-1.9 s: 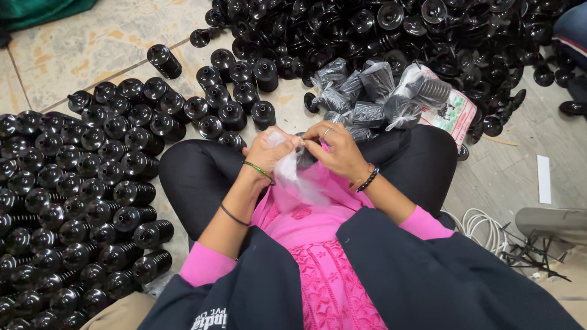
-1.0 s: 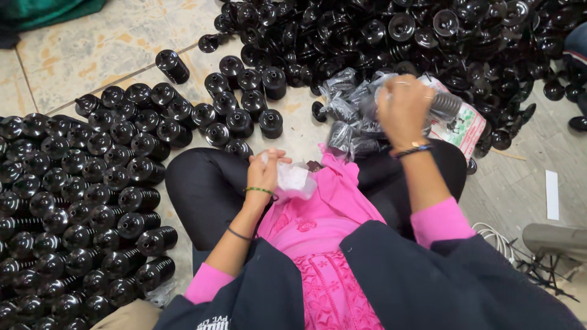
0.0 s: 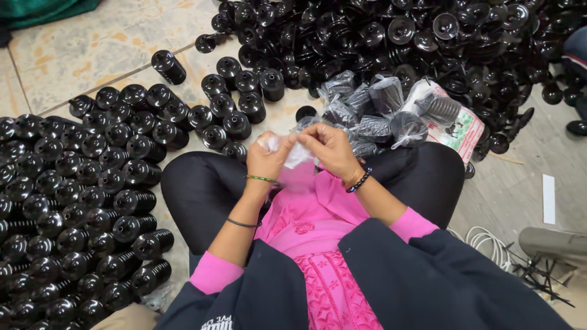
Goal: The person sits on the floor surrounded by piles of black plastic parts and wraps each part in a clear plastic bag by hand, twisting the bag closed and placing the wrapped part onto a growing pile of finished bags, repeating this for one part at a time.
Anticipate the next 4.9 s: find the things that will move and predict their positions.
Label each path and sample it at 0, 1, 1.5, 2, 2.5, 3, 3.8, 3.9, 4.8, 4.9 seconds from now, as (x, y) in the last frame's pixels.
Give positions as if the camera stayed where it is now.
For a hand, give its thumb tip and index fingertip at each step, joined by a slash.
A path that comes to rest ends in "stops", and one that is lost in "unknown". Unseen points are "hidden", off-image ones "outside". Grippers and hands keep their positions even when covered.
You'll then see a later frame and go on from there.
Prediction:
bunch of clear plastic bags: (292, 156) (282, 202) (297, 175) (278, 191) (254, 174) (291, 178) (295, 173) (299, 173) (285, 188) (288, 181)
black ribbed plastic part: (293, 140) (303, 151) (303, 151) (304, 147) (301, 149) (315, 163) (314, 165) (314, 166) (297, 147) (303, 156)
clear plastic bag: hidden (304, 175) (310, 138) (308, 153) (305, 149) (315, 163) (313, 165) (313, 166) (298, 145) (303, 156)
left hand: (293, 137)/(284, 147) (288, 157)/(286, 156) (291, 139)/(291, 142) (285, 125)/(287, 127) (271, 143)/(262, 143) (308, 144)/(301, 145) (301, 141)/(295, 143) (302, 146)/(292, 145) (283, 129)/(284, 136) (292, 137)/(291, 139)
right hand: (302, 139)/(301, 138) (315, 153)/(319, 155) (304, 142)/(302, 146) (319, 126)/(314, 123) (338, 136)/(341, 132) (315, 134)/(312, 130) (309, 149)/(312, 150) (311, 146)/(313, 146) (318, 142)/(321, 142) (313, 158)/(310, 154)

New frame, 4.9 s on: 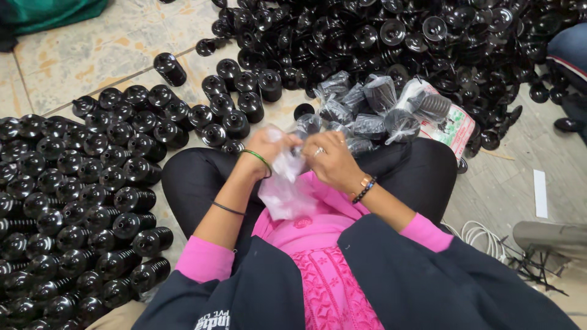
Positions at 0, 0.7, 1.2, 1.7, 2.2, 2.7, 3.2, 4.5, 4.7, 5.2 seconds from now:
bunch of clear plastic bags: (286, 181) (289, 177) (296, 176) (292, 169) (281, 174) (256, 177) (266, 170) (269, 229) (262, 210) (284, 167)
black ribbed plastic part: (301, 152) (308, 143) (309, 151) (305, 138) (307, 117) (310, 93) stops
black ribbed plastic part: (269, 84) (269, 84) (269, 84) (269, 84) (269, 84) (275, 138) (290, 132) (289, 134) (289, 134) (287, 140)
clear plastic bag: (301, 149) (307, 143) (308, 149) (305, 138) (307, 116) (310, 93) stops
clear plastic bag: hidden hidden hidden hidden hidden hidden hidden (305, 208) (298, 195) (287, 140)
left hand: (290, 138)/(289, 140) (299, 142)/(292, 144) (300, 148)/(295, 146) (290, 138)/(286, 141) (267, 147)/(276, 150) (237, 149)/(240, 147) (253, 140)/(255, 137) (278, 192)/(273, 206) (270, 167)/(273, 168) (278, 129)/(270, 136)
right hand: (311, 157)/(308, 153) (308, 150)/(309, 146) (309, 148)/(310, 145) (313, 136)/(318, 136) (310, 93)/(320, 75) (270, 149)/(267, 128) (285, 141)/(284, 120) (324, 185)/(323, 189) (311, 170)/(314, 173) (293, 138)/(291, 144)

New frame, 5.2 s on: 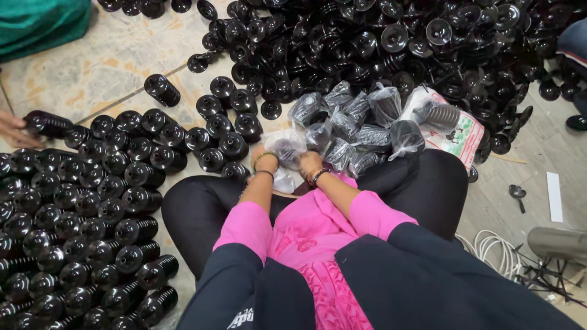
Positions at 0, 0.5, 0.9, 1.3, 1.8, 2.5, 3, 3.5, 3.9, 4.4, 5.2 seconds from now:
bunch of clear plastic bags: (285, 176) (272, 192) (274, 176) (292, 195) (291, 193) (284, 196) (292, 194) (283, 176) (288, 195) (294, 185) (297, 202)
black ribbed plastic part: (287, 150) (285, 183) (292, 135) (316, 171) (312, 165) (311, 174) (305, 165) (299, 157) (317, 180) (301, 156) (313, 184)
clear plastic bag: (287, 148) (287, 176) (298, 139) (313, 167) (310, 163) (309, 171) (305, 168) (299, 156) (315, 176) (301, 156) (312, 180)
left hand: (277, 138)/(269, 145) (277, 148)/(284, 148) (277, 138)/(279, 144) (302, 158)/(296, 159) (299, 160)/(289, 159) (293, 159)/(287, 159) (302, 162)/(295, 161) (278, 152)/(269, 160) (305, 163)/(299, 162) (295, 159)/(288, 160) (291, 155)/(289, 157)
right hand: (293, 147)/(291, 153) (304, 135)/(304, 139) (321, 157)/(324, 153) (310, 150)/(307, 147) (305, 171)/(300, 152) (302, 170)/(303, 171) (307, 163)/(306, 160) (320, 144)/(321, 144) (310, 159)/(310, 157) (306, 167)/(307, 162) (305, 167)/(304, 162)

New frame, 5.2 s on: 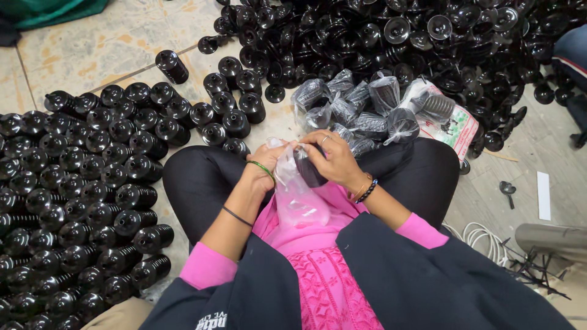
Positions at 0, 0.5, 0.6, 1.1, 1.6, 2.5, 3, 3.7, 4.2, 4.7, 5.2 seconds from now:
bunch of clear plastic bags: (295, 188) (289, 167) (285, 173) (267, 178) (286, 156) (266, 226) (287, 167) (276, 183) (289, 175) (289, 175) (283, 180)
black ribbed plastic part: (312, 169) (323, 125) (351, 115) (361, 111) stops
black ribbed plastic part: (252, 107) (252, 107) (252, 107) (259, 117) (271, 125) (292, 140) (292, 140) (288, 167) (295, 160) (303, 153) (303, 155)
clear plastic bag: (311, 165) (323, 125) (351, 113) (361, 111) stops
clear plastic bag: hidden hidden hidden hidden hidden (309, 201) (299, 143) (291, 159) (292, 144) (302, 149) (301, 152)
left hand: (293, 141)/(291, 143) (281, 138)/(276, 141) (268, 141)/(276, 144) (248, 161)/(250, 158) (282, 131)/(281, 131) (273, 190)/(266, 207) (283, 124)/(279, 124) (282, 125)/(288, 128) (292, 125)/(296, 131) (299, 142)/(293, 141) (297, 143)/(292, 145)
right hand: (305, 150)/(305, 145) (342, 111)/(343, 109) (359, 90)/(363, 90) (255, 129)/(246, 105) (300, 133)/(292, 132) (331, 189)/(327, 193) (297, 135)/(297, 131) (310, 121)/(307, 125) (307, 148)/(305, 144) (304, 147)/(299, 139) (303, 153)/(305, 149)

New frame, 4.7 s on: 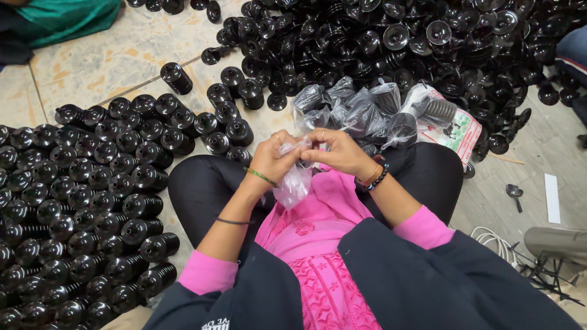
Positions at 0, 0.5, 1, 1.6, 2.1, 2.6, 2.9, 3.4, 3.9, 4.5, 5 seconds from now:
bunch of clear plastic bags: (293, 182) (287, 187) (298, 178) (299, 174) (287, 183) (299, 180) (268, 165) (259, 160) (296, 177) (283, 186) (273, 175)
black ribbed plastic part: (306, 159) (306, 162) (301, 153) (296, 142) (305, 144) (311, 159) (307, 156) (309, 165) (306, 152) (402, 101) (401, 103)
black ribbed plastic part: (250, 93) (250, 93) (250, 93) (250, 93) (250, 93) (250, 93) (250, 93) (250, 93) (250, 93) (250, 93) (277, 130)
clear plastic bag: (305, 156) (304, 159) (304, 157) (298, 145) (303, 147) (308, 156) (305, 153) (307, 161) (305, 150) (401, 101) (401, 103)
left hand: (302, 149)/(296, 148) (300, 150)/(295, 152) (300, 149)/(296, 144) (296, 143)/(291, 144) (289, 141)/(288, 141) (303, 148)/(295, 149) (298, 145)/(289, 146) (298, 159)/(302, 152) (297, 143)/(291, 146) (252, 147)/(269, 153) (255, 157)/(257, 156)
right hand: (307, 154)/(301, 146) (306, 159)/(307, 156) (308, 150)/(313, 149) (306, 152)/(305, 142) (306, 162)/(303, 157) (312, 152)/(306, 147) (305, 150)/(309, 145) (308, 152)/(311, 150) (306, 149)/(307, 143) (328, 87)/(339, 76) (275, 139)/(267, 120)

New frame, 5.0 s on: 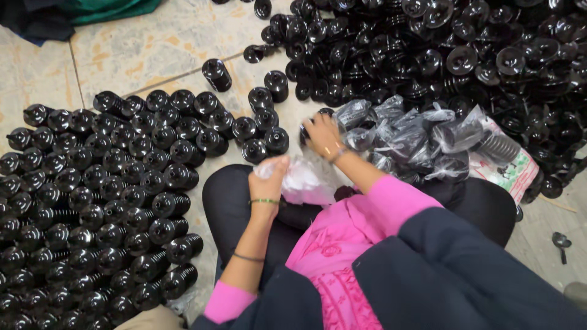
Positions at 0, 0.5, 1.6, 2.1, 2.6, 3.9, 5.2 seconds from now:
bunch of clear plastic bags: (301, 181) (326, 172) (303, 214) (320, 182) (300, 185) (321, 198) (318, 189)
black ribbed plastic part: (310, 134) hidden (329, 157) (329, 159) (336, 171) (343, 172) (336, 163)
clear plastic bag: hidden hidden (336, 191) (331, 159) (337, 167) (340, 169) (333, 162)
left hand: (285, 160)/(287, 159) (323, 142)/(321, 144) (316, 173)/(316, 170) (316, 144)/(311, 147) (320, 165)/(318, 161) (337, 166)/(328, 167) (323, 149)/(322, 150)
right hand: (305, 141)/(300, 121) (337, 150)/(332, 148) (346, 167)/(346, 172) (331, 159)/(331, 154) (363, 149)/(366, 148) (345, 179)/(348, 178) (338, 181)/(344, 177)

